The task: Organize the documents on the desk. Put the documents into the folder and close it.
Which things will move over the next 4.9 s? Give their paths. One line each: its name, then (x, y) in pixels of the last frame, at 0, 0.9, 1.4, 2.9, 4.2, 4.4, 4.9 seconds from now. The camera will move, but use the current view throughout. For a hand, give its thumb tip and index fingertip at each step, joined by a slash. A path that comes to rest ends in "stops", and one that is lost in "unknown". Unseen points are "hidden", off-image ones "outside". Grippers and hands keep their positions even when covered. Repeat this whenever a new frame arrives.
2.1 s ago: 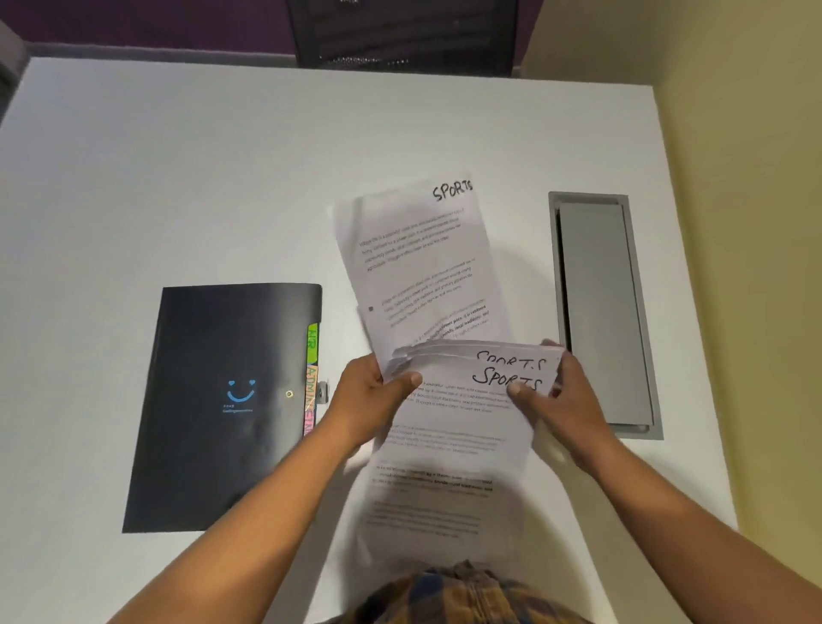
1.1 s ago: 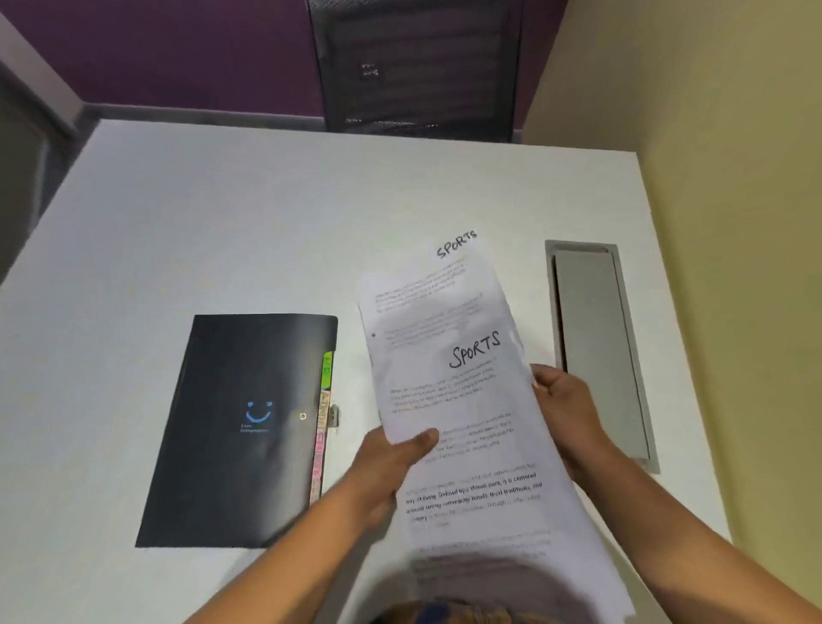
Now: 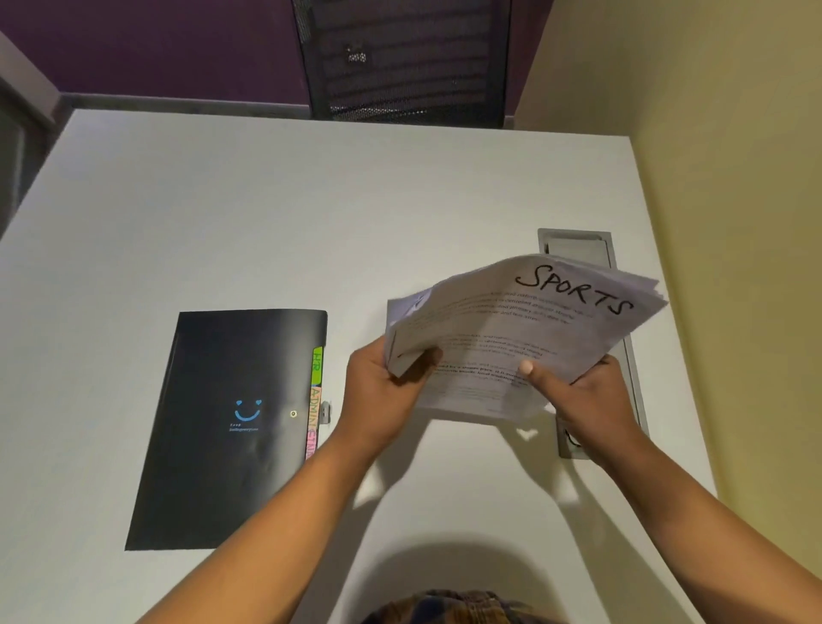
stack of white papers marked SPORTS: (511, 337) (507, 326) (501, 353) (472, 423) (502, 465) stops
black expanding folder with smiley face: (234, 425) (234, 425) (234, 425) (234, 425) (262, 431) (261, 428) (254, 429)
left hand: (438, 355)/(437, 330) (427, 319)/(433, 294) (407, 354)/(417, 338) (328, 451)/(313, 434) (254, 490)/(238, 446) (313, 519)/(215, 444) (332, 517)/(297, 450)
right hand: (522, 363)/(528, 340) (516, 361)/(530, 328) (507, 357)/(515, 334) (523, 433)/(509, 437) (559, 473)/(541, 469) (561, 468)/(544, 468) (556, 478)/(541, 472)

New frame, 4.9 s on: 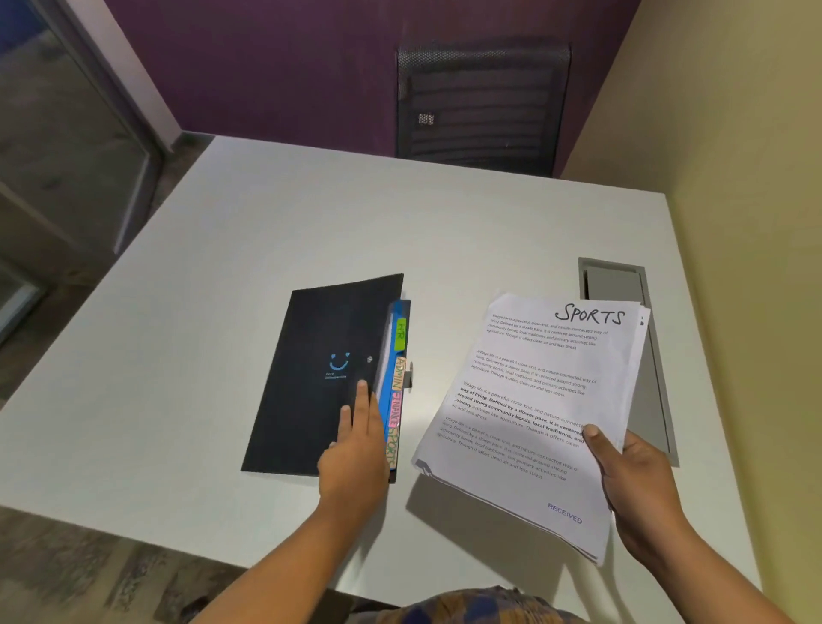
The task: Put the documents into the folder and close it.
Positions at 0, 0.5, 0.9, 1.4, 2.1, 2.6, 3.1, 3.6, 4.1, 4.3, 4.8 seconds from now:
stack of white papers marked SPORTS: (539, 417) (547, 428) (544, 405) (514, 312) (499, 346) (486, 364) (466, 361) (471, 361) (466, 341) (467, 332) (485, 344)
black expanding folder with smiley face: (329, 377) (334, 370) (333, 359) (368, 357) (395, 362) (418, 374) (418, 358) (431, 352) (444, 346) stops
left hand: (385, 457)/(368, 389) (377, 457)/(381, 395) (359, 432)/(368, 396) (381, 415)/(387, 374) (417, 427)/(418, 378) (429, 458)/(439, 393) (418, 442)/(418, 372) (427, 480)/(428, 392) (429, 460)/(436, 379) (427, 444)/(436, 371) (438, 416)/(447, 348)
right hand: (587, 427)/(574, 423) (595, 437)/(581, 441) (601, 416)/(586, 428) (573, 323)/(561, 339) (560, 340)/(563, 372) (502, 344)/(499, 340) (504, 347)/(493, 353) (502, 365)/(502, 362) (457, 351)/(472, 353) (463, 331)/(496, 305) (523, 306)/(525, 316)

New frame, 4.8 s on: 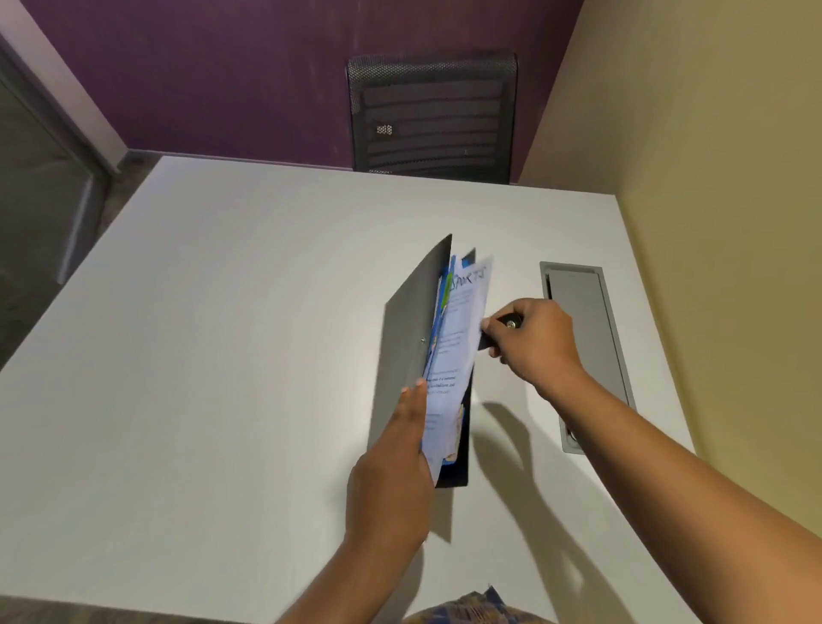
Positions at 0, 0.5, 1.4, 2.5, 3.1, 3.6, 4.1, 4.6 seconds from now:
stack of white papers marked SPORTS: (452, 360) (452, 360) (410, 409) (505, 405) hidden hidden hidden hidden
black expanding folder with smiley face: (417, 363) (444, 400) (437, 417) (477, 407) (460, 423) (452, 389) stops
left hand: (409, 440)/(412, 371) (404, 407)/(399, 411) (414, 347)/(400, 368) (480, 347)/(456, 378) (451, 467)/(429, 400) (438, 434)/(423, 370) stops
right hand: (487, 320)/(489, 330) (478, 316)/(475, 325) (454, 372)/(453, 380) (546, 350)/(544, 357) (538, 407)/(532, 406) (500, 379)/(512, 385) (496, 381)/(504, 380) (501, 381)/(505, 379)

